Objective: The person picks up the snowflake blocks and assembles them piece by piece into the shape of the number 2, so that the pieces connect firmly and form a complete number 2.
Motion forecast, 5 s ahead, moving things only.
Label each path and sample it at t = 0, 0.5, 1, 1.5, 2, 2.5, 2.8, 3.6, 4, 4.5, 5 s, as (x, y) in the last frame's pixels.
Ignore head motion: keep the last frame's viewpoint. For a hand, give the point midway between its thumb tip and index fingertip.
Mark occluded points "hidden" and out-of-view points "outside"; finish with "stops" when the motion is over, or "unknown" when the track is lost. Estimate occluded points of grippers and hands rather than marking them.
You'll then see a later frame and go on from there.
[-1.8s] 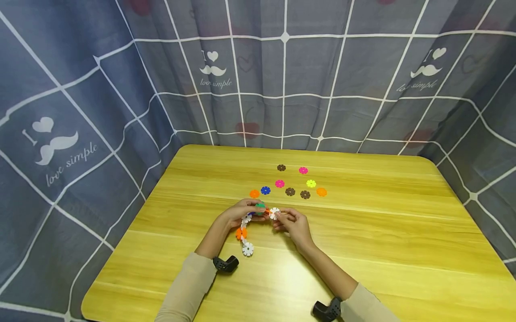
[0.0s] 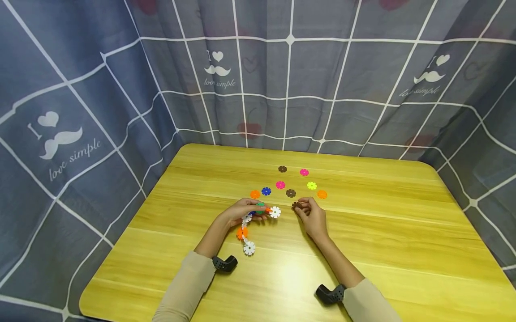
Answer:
brown snowflake block: (296, 206) (284, 216) (282, 217) stops
right hand: (296, 207) (285, 222) (284, 223) (283, 224) (282, 223) (281, 224) (280, 225) (280, 224) (280, 219) (281, 223) (280, 226)

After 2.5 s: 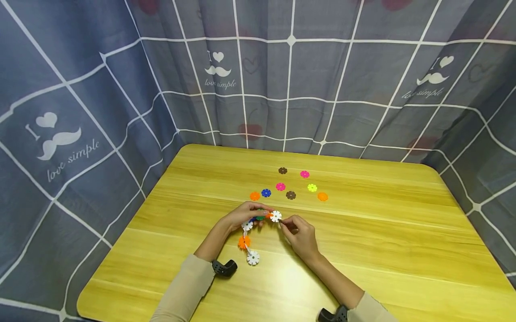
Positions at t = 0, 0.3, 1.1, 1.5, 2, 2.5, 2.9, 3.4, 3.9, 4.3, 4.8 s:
multicolored snowflake block chain: (248, 227) (248, 229) (249, 230) (248, 228) (250, 228) (249, 230) (249, 230) (248, 228) (247, 223) (256, 208) (268, 197)
white snowflake block: (276, 216) (276, 218) (275, 217) (275, 213) (276, 214) (275, 216) (275, 216) (275, 215) (276, 224) (283, 217) (293, 211)
brown snowflake block: (281, 222) (281, 223) (281, 223) (280, 220) (281, 220) (281, 223) (280, 222) (280, 221) (278, 236) (281, 231) (290, 224)
left hand: (269, 213) (269, 216) (268, 216) (266, 207) (269, 210) (269, 215) (269, 215) (269, 212) (270, 204) (263, 196) (261, 202)
right hand: (280, 226) (280, 228) (279, 227) (280, 222) (281, 225) (280, 229) (279, 228) (279, 226) (280, 219) (283, 216) (295, 209)

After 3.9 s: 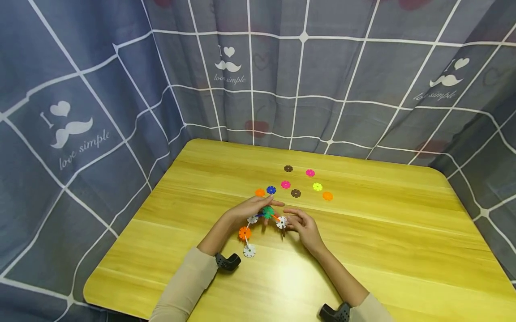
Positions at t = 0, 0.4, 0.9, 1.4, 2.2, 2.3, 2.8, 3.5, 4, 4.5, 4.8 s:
multicolored snowflake block chain: (253, 219) (262, 205) (274, 195) (275, 197) (279, 200) (280, 200) (283, 202) (302, 202) (311, 204) (315, 240) (316, 253)
white snowflake block: (281, 222) (289, 215) (299, 209) (300, 212) (300, 224) (302, 223) (300, 216) (275, 194) (282, 193) (291, 218) (299, 222)
brown snowflake block: (283, 233) (286, 228) (296, 222) (297, 225) (295, 237) (296, 236) (294, 226) (269, 204) (277, 211) (286, 219) (290, 224)
left hand: (276, 201) (269, 194) (267, 199) (269, 201) (272, 203) (272, 203) (278, 201) (293, 209) (275, 194) (287, 222) (291, 227)
right hand: (285, 216) (289, 214) (301, 208) (302, 206) (296, 212) (297, 211) (299, 206) (300, 206) (308, 207) (302, 213) (299, 220)

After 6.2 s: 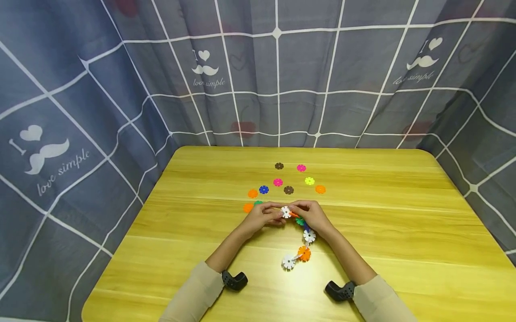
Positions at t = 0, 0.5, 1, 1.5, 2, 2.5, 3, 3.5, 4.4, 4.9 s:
multicolored snowflake block chain: (309, 236) (294, 194) (276, 213) (251, 217) (231, 226) (225, 229) (225, 230) (234, 230) (232, 232) (230, 232)
white snowflake block: (286, 212) (264, 189) (267, 244) (247, 251) (234, 256) (233, 260) (233, 260) (249, 258) (242, 264) (239, 265)
brown snowflake block: hidden hidden (274, 252) (256, 257) (244, 260) (242, 260) (243, 261) (258, 258) (252, 264) (249, 266)
green snowflake block: (258, 204) (258, 204) (258, 204) (258, 204) (258, 204) (258, 204) (262, 207) (271, 217) stops
left hand: (281, 210) (259, 195) (269, 209) (259, 222) (255, 219) (250, 221) (250, 218) (257, 214) (259, 222) (258, 222)
right hand: (287, 206) (292, 204) (284, 217) (277, 221) (261, 218) (257, 206) (259, 209) (271, 220) stops

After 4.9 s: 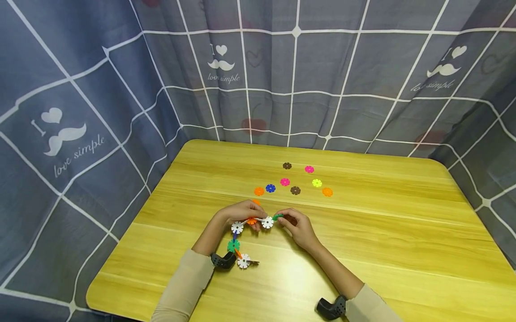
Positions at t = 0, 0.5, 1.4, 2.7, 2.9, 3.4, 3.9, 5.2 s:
brown snowflake block: (254, 263) (255, 261) (262, 261) (264, 260) (260, 258) (260, 259) (262, 261) (263, 257)
right hand: (276, 220) (277, 220) (279, 220) (278, 220) (276, 220) (276, 221) (275, 221) (295, 190)

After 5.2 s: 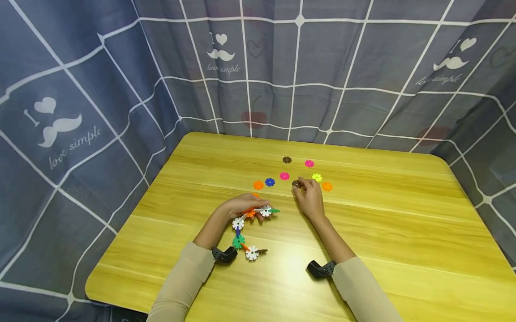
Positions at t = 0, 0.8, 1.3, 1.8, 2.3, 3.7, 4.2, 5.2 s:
brown snowflake block: (297, 184) (302, 182) (301, 183) (284, 204) (278, 211) (276, 214) (275, 217) (275, 208)
right hand: (295, 185) (304, 182) (301, 183) (285, 203) (281, 211) (276, 212) (275, 213) (328, 186)

